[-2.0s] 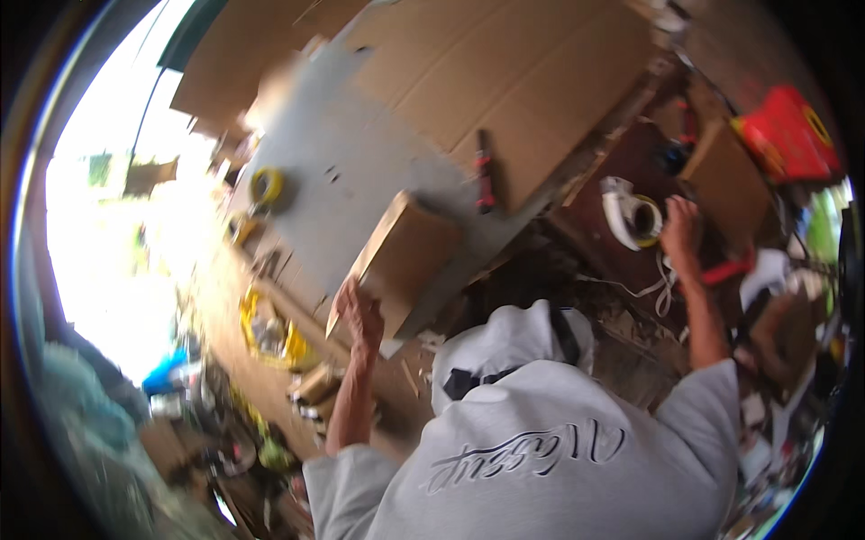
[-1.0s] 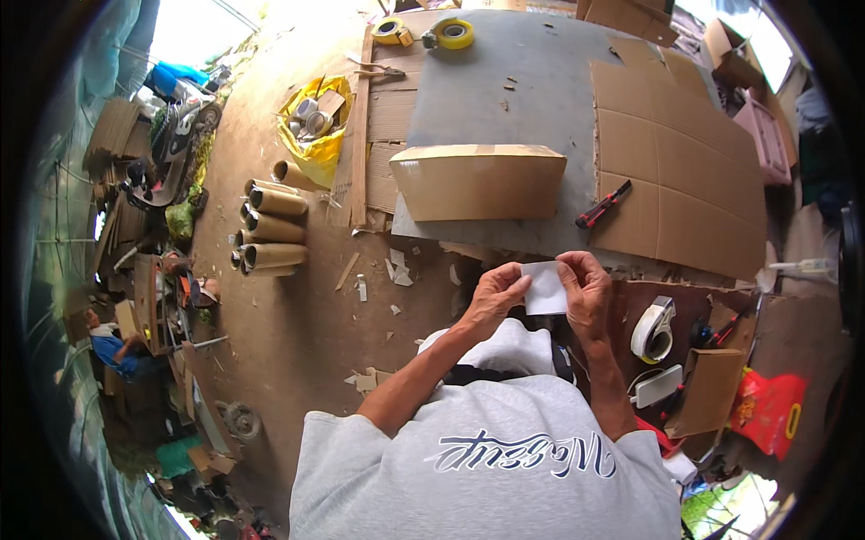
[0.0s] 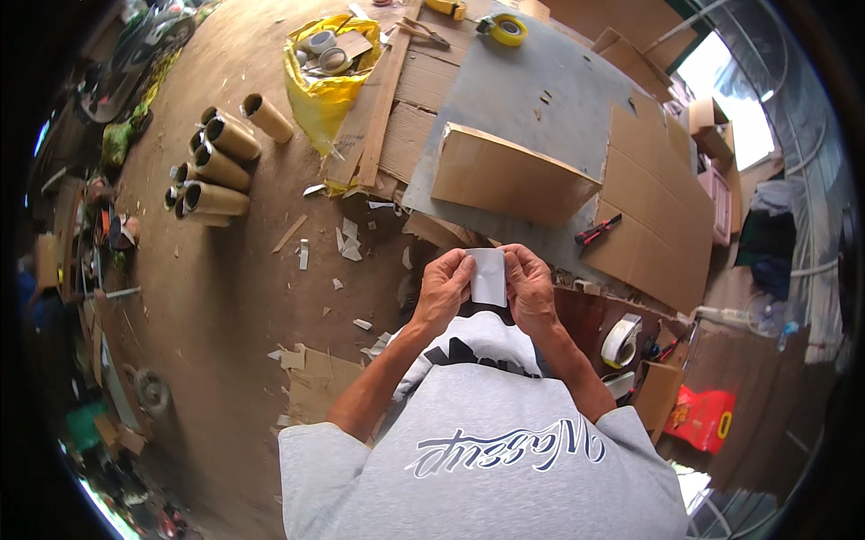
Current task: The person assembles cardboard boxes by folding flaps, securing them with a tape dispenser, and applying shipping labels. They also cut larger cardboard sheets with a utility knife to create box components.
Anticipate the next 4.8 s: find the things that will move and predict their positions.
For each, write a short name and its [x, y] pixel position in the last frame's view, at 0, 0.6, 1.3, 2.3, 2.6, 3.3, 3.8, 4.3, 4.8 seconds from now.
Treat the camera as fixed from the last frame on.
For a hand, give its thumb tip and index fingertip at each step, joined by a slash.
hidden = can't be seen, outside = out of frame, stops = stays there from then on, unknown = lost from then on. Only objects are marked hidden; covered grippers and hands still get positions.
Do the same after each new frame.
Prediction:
white shipping label: [487, 275] [511, 269] [522, 272] [535, 285] [532, 275] [539, 265] [536, 256] [545, 268] [547, 273]
left hand: [471, 256]/[478, 266] [497, 255]/[507, 263] [498, 259]/[509, 265] [525, 271]/[519, 257] [520, 275]/[513, 261] [512, 260]/[514, 257] [508, 254]/[508, 256] [514, 265]/[512, 262] [508, 272]/[508, 270]
right hand: [508, 255]/[494, 256] [510, 282]/[511, 263] [549, 293]/[539, 274] [541, 278]/[547, 273] [547, 263]/[557, 270] [569, 241]/[566, 249] [602, 224]/[595, 224] [562, 252]/[558, 252] [560, 256]/[560, 258]

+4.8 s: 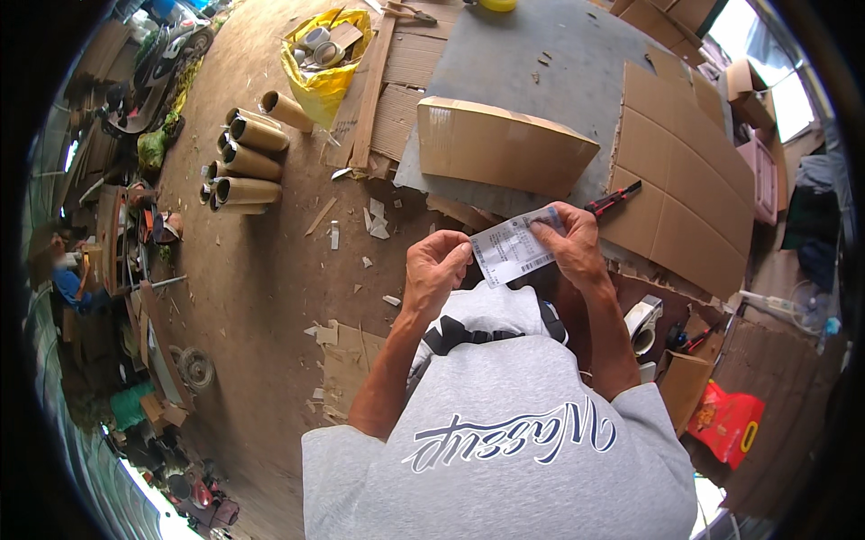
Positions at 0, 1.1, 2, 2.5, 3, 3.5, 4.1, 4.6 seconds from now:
white shipping label: [516, 246] [527, 253] [539, 294] stops
left hand: [468, 245]/[471, 243] [499, 277]/[495, 255] [491, 261]/[493, 262] stops
right hand: [533, 225]/[534, 228] [532, 214]/[531, 214] [512, 257]/[511, 253] stops

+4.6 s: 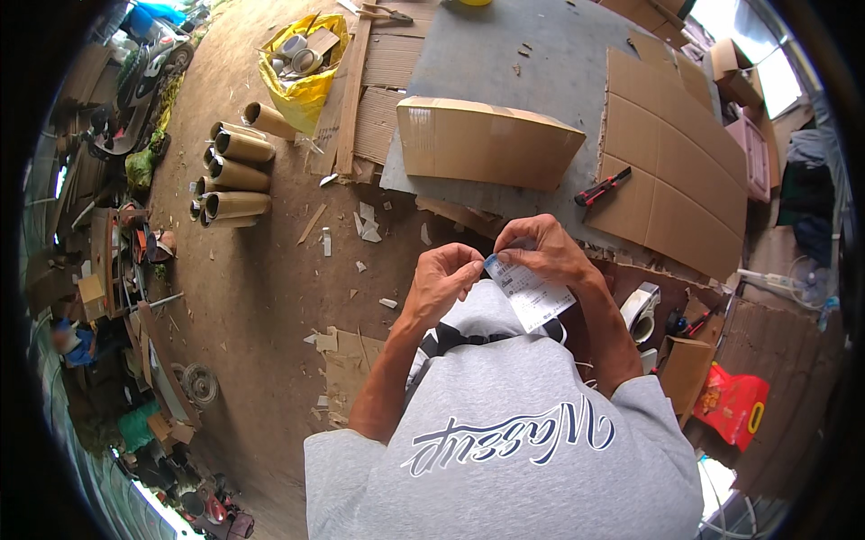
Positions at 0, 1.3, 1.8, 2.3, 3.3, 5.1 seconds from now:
white shipping label: [530, 290] [465, 253] [464, 258] [473, 269] [475, 235] [465, 155]
left hand: [482, 263]/[482, 264] [475, 261]/[476, 264] [476, 269]/[475, 269] [474, 272]/[474, 272] [469, 256]/[457, 229] [467, 148]/[466, 156]
right hand: [500, 259]/[499, 255] [483, 269]/[480, 262] [486, 272]/[484, 269] [486, 265]/[482, 269] [500, 238]/[496, 240] [478, 137]/[487, 112]

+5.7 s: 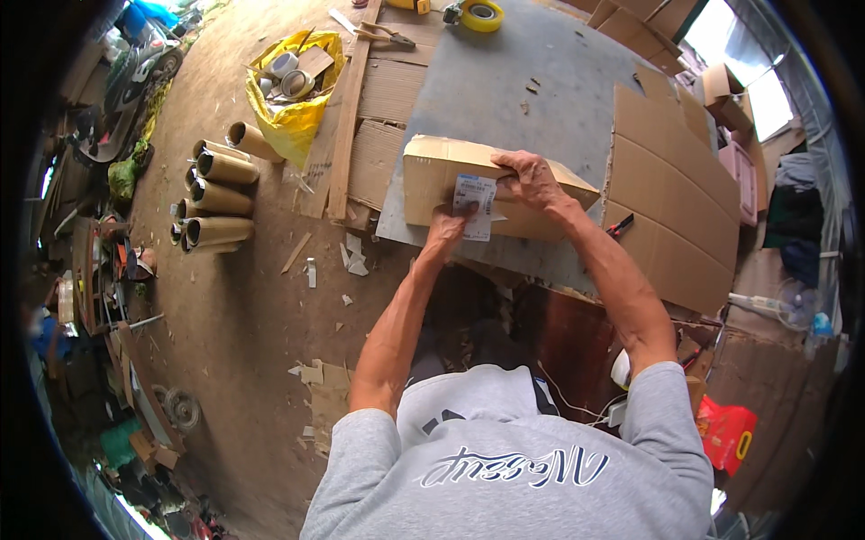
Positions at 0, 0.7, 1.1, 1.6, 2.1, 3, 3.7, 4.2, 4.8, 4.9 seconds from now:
white shipping label: [473, 207] [468, 209] [465, 209] [466, 204] [468, 195] [473, 187] [472, 199] [474, 196] [469, 198] [466, 206]
left hand: [480, 205]/[473, 203] [468, 216]/[461, 211] [464, 213]/[460, 207] [461, 237]/[461, 238] [427, 256]/[421, 226] [453, 174]/[480, 151] [434, 174]/[475, 154] [436, 179]/[476, 153] [441, 186]/[439, 141] [431, 186]/[403, 154]
right hand: [500, 180]/[497, 163] [500, 180]/[493, 162] [486, 199]/[469, 184] [466, 201]/[452, 192] [466, 219]/[455, 222] [452, 203]/[460, 210] [496, 189]/[481, 177] [451, 213]/[452, 206] [612, 191]/[599, 196] [583, 181]/[575, 189]

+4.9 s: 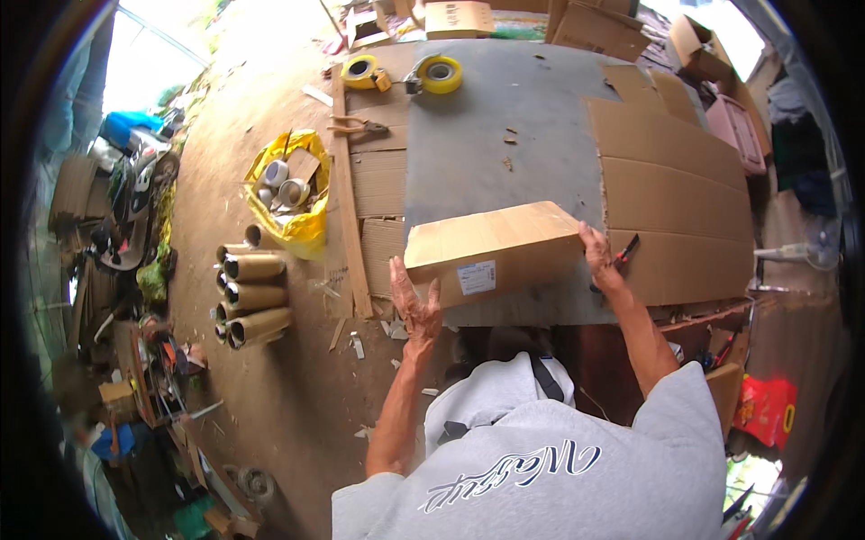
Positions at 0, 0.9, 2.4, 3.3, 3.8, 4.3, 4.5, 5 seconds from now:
triangular cardboard box: [493, 251] [413, 341] [403, 522] outside outside outside outside outside
white shipping label: [477, 278] [413, 373] hidden hidden hidden outside outside outside
left hand: [439, 279]/[407, 257] [354, 391]/[364, 394] [417, 534]/[416, 529] outside outside outside outside outside
right hand: [579, 227]/[575, 232] [459, 297]/[463, 291] [324, 527]/[326, 523] outside outside outside outside outside

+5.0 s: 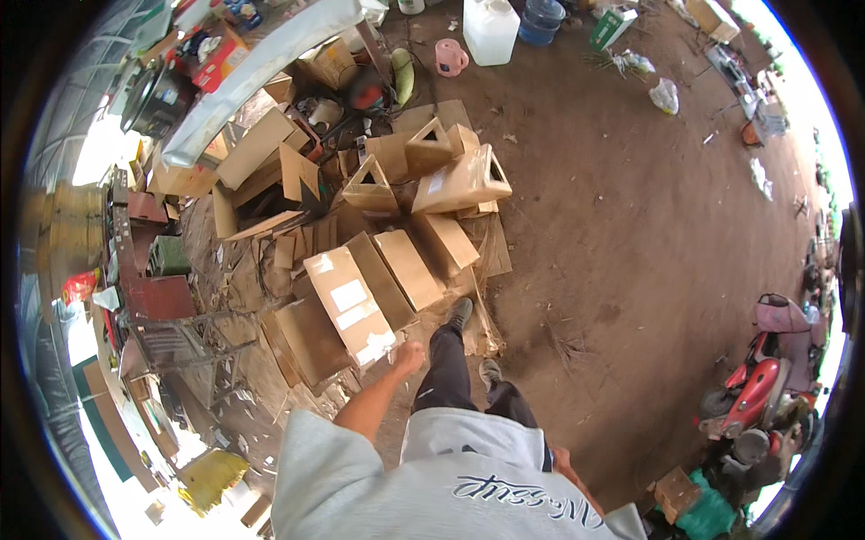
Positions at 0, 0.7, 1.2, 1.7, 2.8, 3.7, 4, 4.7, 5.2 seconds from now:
triangular cardboard box: [461, 182] [461, 182] [461, 182] [461, 178] [462, 250] [436, 238] [436, 238] [436, 238] hidden
white shipping label: [435, 184] hidden hidden [439, 157] [426, 216] hidden hidden hidden hidden
left hand: [422, 351]/[421, 354] [415, 410]/[417, 407] [404, 400]/[409, 398] [473, 408]/[477, 407] [563, 405]/[565, 400] [578, 410]/[578, 411] [544, 417]/[547, 415] [489, 424]/[490, 420] [442, 456]/[445, 453]
right hand: [544, 454]/[542, 453] [552, 387]/[551, 388] [517, 257]/[520, 258] [490, 177]/[493, 169] [467, 270]/[466, 257] [496, 220]/[496, 215] [545, 234]/[548, 232] [529, 284]/[536, 282] [332, 385]/[333, 384]

